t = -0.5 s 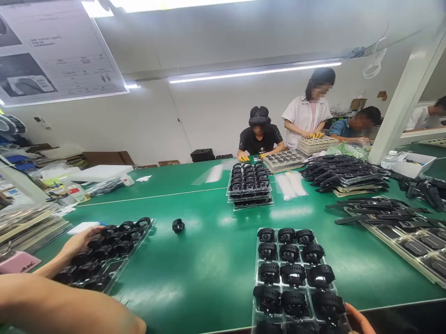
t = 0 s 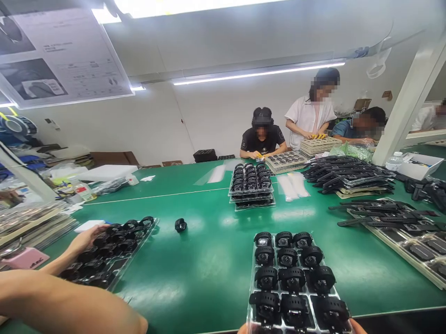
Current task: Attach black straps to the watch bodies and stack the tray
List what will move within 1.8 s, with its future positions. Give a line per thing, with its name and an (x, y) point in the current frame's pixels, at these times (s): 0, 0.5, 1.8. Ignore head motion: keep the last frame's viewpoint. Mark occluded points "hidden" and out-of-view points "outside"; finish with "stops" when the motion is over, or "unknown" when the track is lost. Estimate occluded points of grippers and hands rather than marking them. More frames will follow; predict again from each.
clear plastic tray of black watches: hidden (269, 224) (249, 172)

